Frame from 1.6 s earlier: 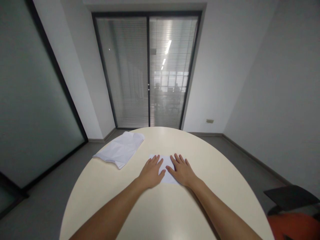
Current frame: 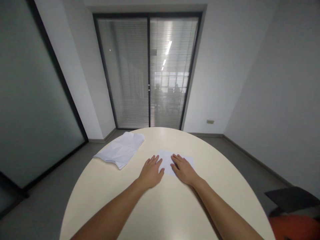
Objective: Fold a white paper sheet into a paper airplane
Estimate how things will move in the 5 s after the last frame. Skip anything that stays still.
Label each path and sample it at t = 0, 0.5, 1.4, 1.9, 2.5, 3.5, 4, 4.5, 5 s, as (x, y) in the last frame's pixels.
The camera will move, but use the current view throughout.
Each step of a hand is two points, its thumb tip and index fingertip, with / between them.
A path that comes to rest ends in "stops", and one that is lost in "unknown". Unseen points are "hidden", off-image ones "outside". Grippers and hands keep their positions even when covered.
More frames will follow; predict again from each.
white paper sheet: (173, 165) (170, 163) (161, 159) stops
left hand: (163, 169)/(162, 160) (164, 170)/(164, 161) (161, 167)/(161, 160) (162, 167)/(163, 162) (164, 169)/(166, 166) stops
right hand: (172, 164)/(171, 157) (171, 163)/(169, 158) (171, 169)/(170, 159) (171, 168)/(171, 161) (171, 170)/(170, 162) (171, 171)/(169, 162) (171, 173)/(168, 164) stops

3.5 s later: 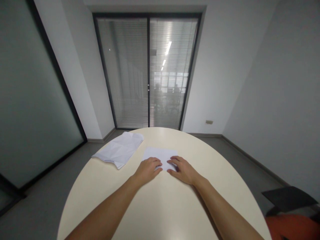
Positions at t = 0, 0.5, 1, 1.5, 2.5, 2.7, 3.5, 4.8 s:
white paper sheet: (161, 159) (161, 160) (161, 160) (161, 160) (161, 157) (163, 156) (168, 153) (161, 155)
left hand: (162, 168)/(163, 165) (162, 170)/(163, 166) (163, 172)/(163, 167) (163, 171)/(163, 166) (159, 163)/(162, 162) (158, 160)/(161, 159) (152, 151)/(152, 149) (163, 170)/(162, 166)
right hand: (169, 170)/(168, 162) (169, 173)/(166, 163) (168, 173)/(167, 164) (167, 172)/(167, 164) (176, 161)/(172, 159) (176, 158)/(174, 158) (185, 148)/(188, 143) (174, 164)/(170, 163)

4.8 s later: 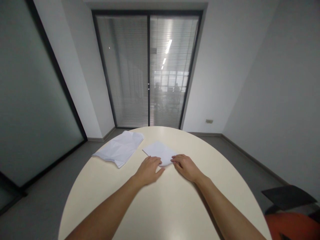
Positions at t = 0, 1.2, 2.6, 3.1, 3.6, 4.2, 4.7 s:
white paper sheet: (161, 154) (160, 155) (163, 162) (163, 162) (163, 163) (161, 159) (163, 162)
left hand: (163, 169)/(163, 165) (165, 168)/(167, 166) (168, 182)/(173, 173) (168, 182)/(174, 170) (168, 187)/(174, 172) (168, 176)/(170, 166) (168, 183)/(173, 170)
right hand: (174, 162)/(170, 162) (173, 160)/(170, 156) (172, 163)/(170, 155) (172, 163)/(168, 155) (173, 162)/(170, 157) (172, 164)/(168, 162) (173, 163)/(171, 156)

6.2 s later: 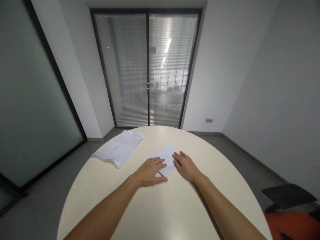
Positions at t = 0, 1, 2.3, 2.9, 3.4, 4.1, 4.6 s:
left hand: (167, 181)/(167, 165) (160, 159)/(157, 165) (155, 162)/(160, 162) (163, 170)/(163, 163) (161, 167)/(159, 157) (162, 169)/(158, 156) (164, 170)/(160, 157)
right hand: (174, 161)/(171, 156) (169, 164)/(169, 167) (168, 168)/(164, 164) (169, 170)/(166, 167) (168, 170)/(163, 162) (172, 163)/(170, 156) (175, 161)/(176, 156)

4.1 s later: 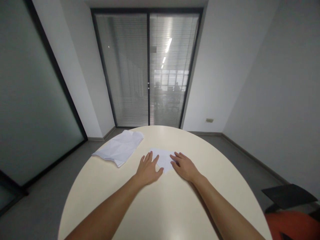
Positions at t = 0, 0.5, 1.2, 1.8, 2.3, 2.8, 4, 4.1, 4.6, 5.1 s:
left hand: (162, 169)/(158, 156) (164, 170)/(160, 157) (163, 171)/(167, 164) (165, 175)/(168, 166) (164, 172)/(166, 165) (163, 170)/(165, 157) (163, 168)/(165, 163) (163, 167)/(165, 161) (163, 169)/(164, 160) (163, 170)/(165, 160)
right hand: (172, 162)/(170, 155) (175, 160)/(176, 156) (175, 159)/(176, 154) (175, 160)/(174, 154) (175, 160)/(171, 155) (173, 161)/(167, 154) (168, 166)/(164, 162) (167, 168)/(163, 159) (166, 168)/(166, 156) (165, 174)/(166, 157)

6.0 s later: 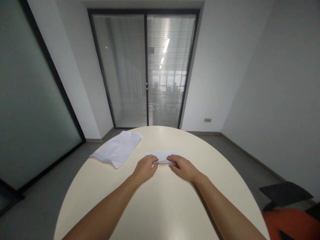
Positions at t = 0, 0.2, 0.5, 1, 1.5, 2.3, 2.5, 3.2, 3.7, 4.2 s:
white paper sheet: (162, 157) (162, 156) (164, 155) (164, 155) (165, 161) (167, 161) (167, 161) (168, 168) (166, 168) (161, 157)
left hand: (157, 163)/(159, 161) (155, 163)/(158, 158) (153, 157)/(155, 158) (152, 152)/(151, 150) (155, 161)/(158, 156) (163, 167)/(166, 165) (162, 168)/(165, 165) (163, 169)/(169, 165) (160, 167)/(162, 160) (156, 164)/(156, 156)
right hand: (170, 165)/(167, 158) (173, 161)/(170, 158) (175, 157)/(173, 156) (178, 149)/(177, 149) (177, 156)/(177, 153) (165, 166)/(163, 158) (170, 162)/(171, 154) (172, 165)/(168, 156) (171, 162)/(169, 156) (170, 161)/(166, 161)

